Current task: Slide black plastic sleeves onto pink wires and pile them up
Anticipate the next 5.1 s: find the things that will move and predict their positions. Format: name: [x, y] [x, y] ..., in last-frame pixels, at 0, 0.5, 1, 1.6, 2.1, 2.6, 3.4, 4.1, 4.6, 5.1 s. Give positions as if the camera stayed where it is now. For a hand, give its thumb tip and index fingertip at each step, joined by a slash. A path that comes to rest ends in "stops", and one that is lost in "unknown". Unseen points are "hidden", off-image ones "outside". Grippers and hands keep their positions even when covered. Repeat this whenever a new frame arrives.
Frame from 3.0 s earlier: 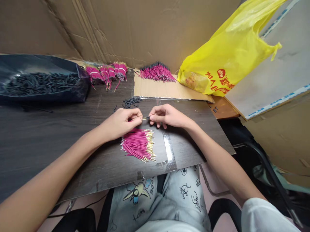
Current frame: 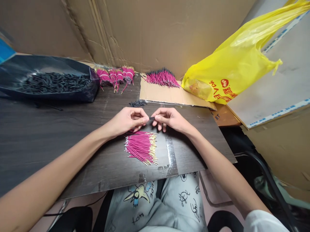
pink wire with metal tip: [140, 118] [141, 118] [145, 116] [154, 99] [177, 83] [176, 83] hidden hidden hidden hidden
black plastic sleeve: [152, 119] [151, 118] [150, 111] [158, 92] [175, 79] [174, 79] hidden hidden hidden hidden
pink wire with metal tip: hidden hidden hidden hidden hidden hidden hidden [139, 129] [142, 119] [142, 119]
left hand: [152, 122]/[146, 124] [152, 121]/[147, 124] [151, 112]/[149, 119] [142, 102]/[148, 102] [145, 114]/[148, 115] [144, 114]/[146, 115] [147, 134]/[146, 134] [143, 133]/[140, 134] [146, 121]/[145, 123] [150, 120]/[149, 122]
right hand: [153, 118]/[153, 119] [153, 119]/[153, 121] [144, 122]/[145, 119] [152, 101]/[155, 103] [174, 79]/[176, 82] [174, 80]/[176, 83] [156, 119]/[164, 125] [157, 114]/[162, 121] [155, 114]/[153, 113] [152, 117]/[151, 116]

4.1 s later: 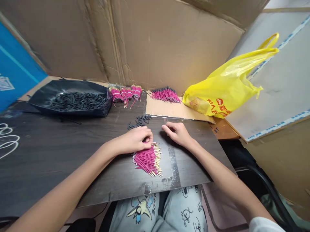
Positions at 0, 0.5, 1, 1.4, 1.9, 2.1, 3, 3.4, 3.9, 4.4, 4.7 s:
pink wire with metal tip: [147, 141] [150, 132] [150, 132] [140, 121] [134, 117] [134, 118] [136, 121] [142, 127] stops
black plastic sleeve: hidden hidden hidden hidden hidden hidden [146, 118] [159, 126] [155, 128] stops
left hand: [150, 144]/[147, 146] [153, 134]/[151, 136] [156, 133]/[155, 135] [147, 121]/[146, 123] [139, 116]/[137, 117] [139, 116]/[138, 118] [141, 120]/[140, 122] [149, 128]/[146, 132] [151, 130]/[147, 133] stops
right hand: [163, 127]/[166, 134] [162, 128]/[159, 126] [159, 130]/[158, 129] [159, 128]/[156, 128] [147, 122]/[150, 122] [150, 122]/[151, 122] [152, 127]/[149, 124] [162, 126]/[160, 127] [158, 128]/[156, 128] stops

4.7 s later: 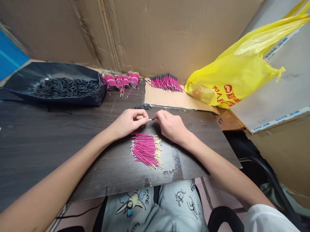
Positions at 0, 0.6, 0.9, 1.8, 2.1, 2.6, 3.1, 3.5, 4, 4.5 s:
left hand: [150, 122]/[146, 125] [151, 122]/[146, 126] [152, 122]/[147, 125] [151, 120]/[148, 123] [153, 123]/[148, 126] [153, 123]/[148, 126] [153, 122]/[148, 125] [153, 124]/[149, 128] stops
right hand: [158, 119]/[155, 120] [158, 120]/[156, 122] [156, 121]/[155, 122] [155, 120]/[154, 117] [156, 121]/[154, 117] [155, 123]/[153, 119] [154, 122]/[152, 118] [156, 127]/[153, 120] [158, 125]/[153, 119] [155, 124]/[153, 119]

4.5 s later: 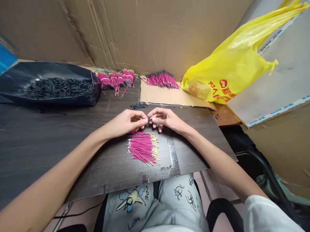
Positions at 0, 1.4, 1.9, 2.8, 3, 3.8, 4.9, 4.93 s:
pink wire with metal tip: [140, 120] [176, 80] [172, 84] hidden hidden hidden hidden hidden
black plastic sleeve: [150, 121] [176, 70] [170, 78] hidden hidden hidden hidden hidden
left hand: [151, 123]/[147, 127] [143, 110]/[146, 111] [137, 113]/[141, 119] [125, 109]/[128, 109] [126, 108]/[129, 109] [127, 108]/[130, 110] [146, 122]/[144, 126] [147, 126]/[145, 128]
right hand: [151, 122]/[149, 117] [174, 78]/[174, 79] [171, 80]/[173, 80] [141, 110]/[138, 107] [142, 109]/[140, 108] [137, 121]/[133, 119] [154, 115]/[152, 112] [156, 114]/[155, 112]

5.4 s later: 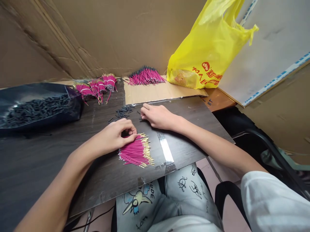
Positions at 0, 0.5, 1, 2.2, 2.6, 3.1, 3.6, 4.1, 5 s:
pink wire with metal tip: [133, 135] [130, 127] [129, 122] [122, 123] stops
black plastic sleeve: [139, 113] [135, 116] [135, 117] stops
left hand: [137, 135]/[133, 138] [135, 126]/[132, 130] [136, 122]/[135, 126] [132, 120]/[130, 125] stops
right hand: [144, 118]/[144, 117] [138, 116]/[140, 119] [136, 114]/[138, 118] [138, 117]/[139, 116] stops

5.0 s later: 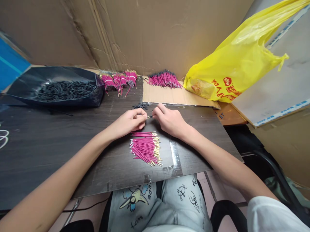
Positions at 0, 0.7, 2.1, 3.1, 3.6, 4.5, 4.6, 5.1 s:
pink wire with metal tip: [139, 119] [140, 118] [139, 119] [143, 121] [148, 117] [161, 103] [170, 95] [177, 82]
black plastic sleeve: [151, 117] [150, 118] [150, 119] [150, 118] [150, 112] [161, 95] [170, 87] [175, 77]
left hand: [150, 117]/[146, 121] [150, 117]/[144, 123] [151, 120]/[146, 125] [154, 121]/[150, 126] [152, 114]/[150, 119] [142, 114]/[146, 117] [142, 117]/[147, 121] [143, 121]/[148, 125]
right hand: [156, 116]/[155, 116] [157, 117]/[155, 117] [151, 120]/[151, 118] [152, 117]/[151, 116] [144, 122]/[149, 123] [159, 103]/[162, 108] [167, 94]/[169, 98] [175, 78]/[178, 80]

